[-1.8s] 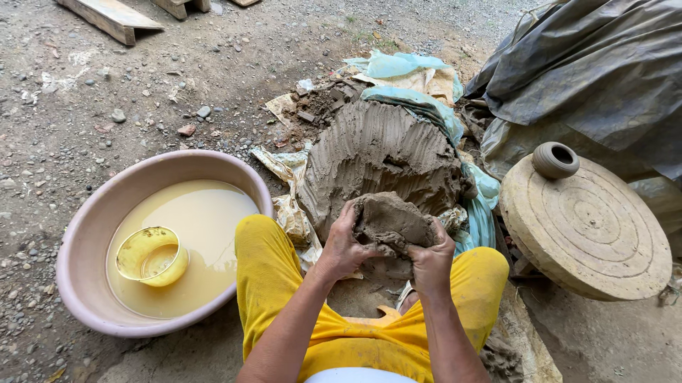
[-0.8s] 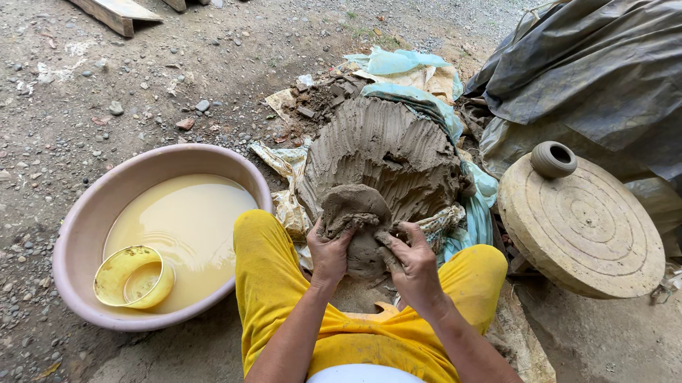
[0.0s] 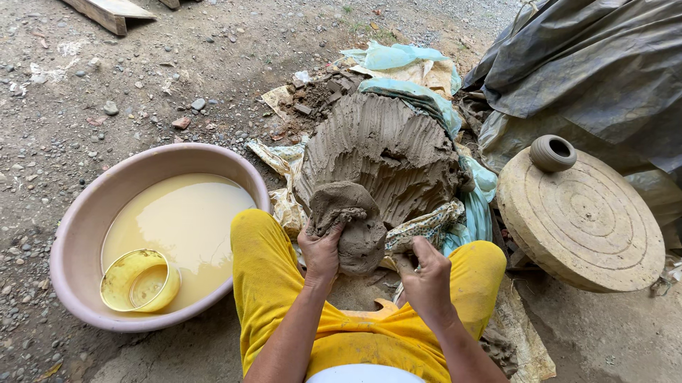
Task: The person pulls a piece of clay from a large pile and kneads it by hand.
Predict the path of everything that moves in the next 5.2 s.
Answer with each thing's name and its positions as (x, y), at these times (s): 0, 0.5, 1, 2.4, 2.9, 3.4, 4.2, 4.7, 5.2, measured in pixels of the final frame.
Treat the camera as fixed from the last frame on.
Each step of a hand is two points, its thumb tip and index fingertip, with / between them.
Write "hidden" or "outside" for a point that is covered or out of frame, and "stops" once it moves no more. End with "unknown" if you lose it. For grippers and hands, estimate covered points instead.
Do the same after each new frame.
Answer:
lump of wet brown clay: (348, 223) (348, 224) (348, 225) (361, 234) (367, 229) (365, 239) (384, 242) (381, 245) (386, 239)
left hand: (342, 221)/(334, 208) (349, 226)/(337, 213) (344, 226)/(336, 214) (359, 235)/(348, 214) (369, 238)/(360, 217) (356, 230)/(354, 216) (372, 266)/(368, 224) (361, 253)/(358, 222) (386, 256)/(367, 196)
right hand: (395, 256)/(400, 251) (368, 257)/(366, 245) (547, 217)/(564, 203) (381, 248)/(392, 223) (383, 256)/(397, 229) (375, 283)/(398, 239) (409, 256)/(410, 233) (422, 262)/(419, 244) (406, 254)/(404, 230)

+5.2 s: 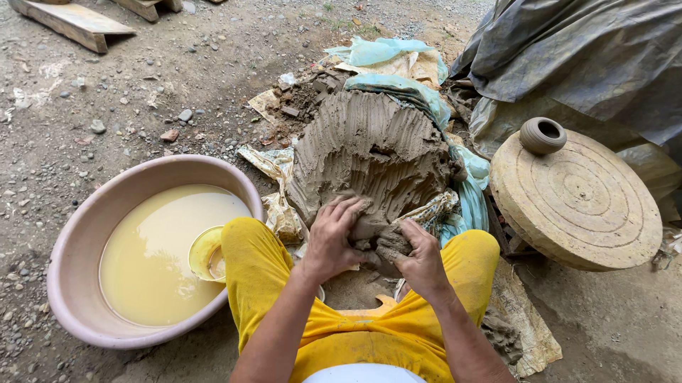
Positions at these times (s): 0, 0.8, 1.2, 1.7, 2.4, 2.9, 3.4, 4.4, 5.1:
lump of wet brown clay: (373, 236) (391, 217) (367, 225) (345, 210) (363, 228) (368, 227) (363, 224) (375, 228) outside
left hand: (373, 253)/(350, 194) (364, 230)/(355, 190) (367, 221)/(361, 204) (311, 197)/(318, 194) (345, 226)/(340, 195) (337, 223)/(311, 170) (354, 217)/(347, 203) (347, 217)/(336, 195) (253, 216)/(253, 193)
right hand: (394, 249)/(390, 226) (418, 219)/(425, 189) (381, 220)/(385, 196) (365, 244)/(400, 186) (383, 235)/(390, 207) (387, 227)/(390, 206) (383, 238)/(399, 208) (394, 234)/(396, 214) outside

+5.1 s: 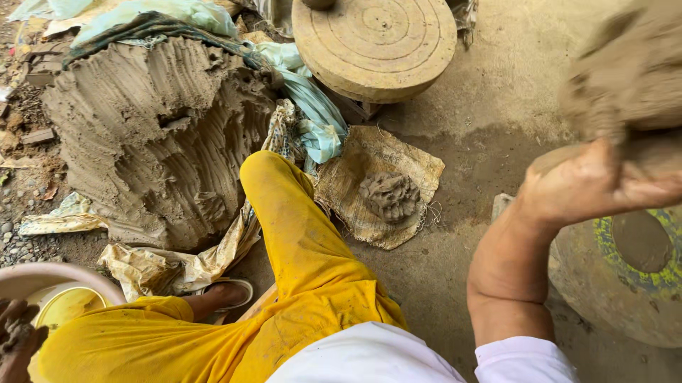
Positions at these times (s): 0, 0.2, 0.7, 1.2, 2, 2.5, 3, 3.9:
lump of wet brown clay: (631, 80) (635, 106) hidden hidden hidden hidden hidden hidden
muddy blue-patterned cloth: (176, 29) (176, 29) (176, 29) (176, 29) (164, 35) (163, 33) (147, 24) (147, 24)
left hand: (74, 313)/(48, 290) (105, 285)/(88, 254) (152, 278)/(138, 254) (187, 204)/(171, 185) (190, 146)/(155, 129) (190, 147)/(160, 137) (191, 146)/(160, 134) (194, 152)/(159, 139)
right hand: (591, 105)/(674, 117) (595, 113)/(668, 139) (397, 227)/(396, 214) (264, 110)/(252, 92) (211, 54)/(193, 46) (196, 28)/(190, 31) unknown

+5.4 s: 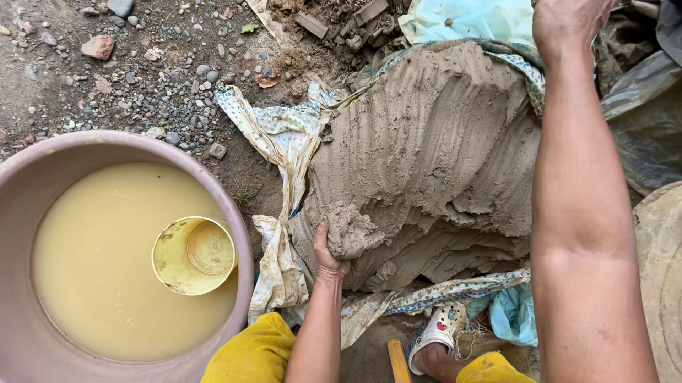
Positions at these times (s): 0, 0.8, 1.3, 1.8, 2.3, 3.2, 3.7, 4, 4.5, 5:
lump of wet brown clay: (351, 231) (354, 233) (349, 224) (353, 252) (360, 234) (364, 228) (361, 216) (369, 267) outside outside
left hand: (323, 222)/(339, 211) (325, 218)/(343, 208) (324, 209)/(345, 202) (323, 237)/(343, 223) (330, 215)/(362, 212) (335, 212)/(360, 203) (334, 201)/(361, 201) (344, 249)/(362, 238) outside/(412, 350) outside

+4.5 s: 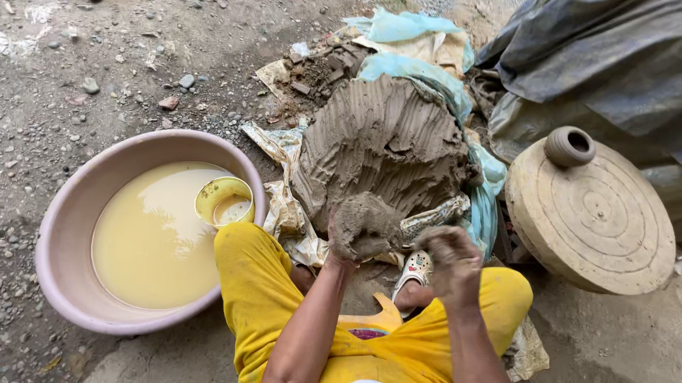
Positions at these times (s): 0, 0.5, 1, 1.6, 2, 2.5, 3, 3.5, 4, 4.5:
lump of wet brown clay: (364, 226) (394, 265) (376, 258) (401, 280) (388, 280) (381, 247) (390, 279) (376, 247) (395, 272) (396, 271)
left hand: (361, 200)/(374, 194) (400, 295)/(388, 225) (364, 241)/(360, 226) (376, 287)/(347, 204) (379, 264)/(377, 243) (331, 240)/(340, 224) (392, 317)/(392, 247) (347, 228)/(348, 226) (367, 283)/(372, 217) (373, 258)/(373, 220)
right hand: (415, 251)/(423, 231) (396, 281)/(415, 236) (433, 296)/(475, 217) (412, 272)/(429, 253) (403, 298)/(430, 216) (406, 264)/(419, 230) (395, 284)/(405, 267) (405, 307)/(463, 217) (412, 270)/(420, 254) (409, 276)/(417, 258)

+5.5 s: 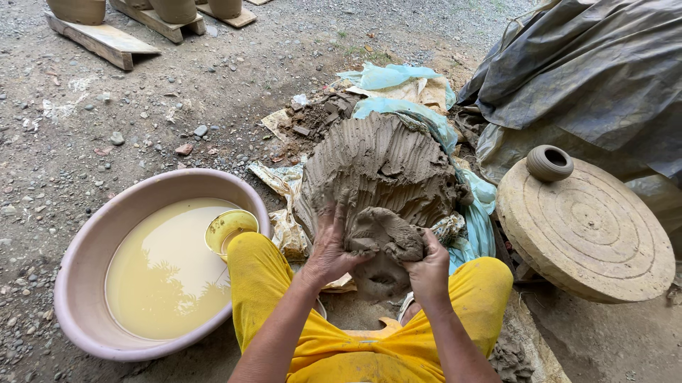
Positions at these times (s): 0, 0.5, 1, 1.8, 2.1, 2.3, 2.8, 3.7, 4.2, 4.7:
lump of wet brown clay: (384, 247) (372, 256) (351, 231) (367, 253) (365, 243) (360, 231) (370, 231) (382, 230) (380, 229) (372, 246)
left hand: (376, 248)/(357, 201) (376, 252)/(359, 223) (319, 215)/(320, 208) (367, 257)/(366, 237) (346, 232)/(345, 222) (321, 221)/(327, 214) (329, 230)/(338, 210) (350, 222)/(352, 214) (366, 243)/(354, 220) (359, 244)/(359, 218)
right hand: (398, 251)/(404, 229) (379, 258)/(381, 237) (374, 271)/(416, 197) (378, 252)/(383, 233) (394, 240)/(421, 183) (379, 259)/(414, 198) (388, 230)/(396, 214) (403, 240)/(414, 220) (400, 237)/(411, 222) (375, 244)/(383, 225)

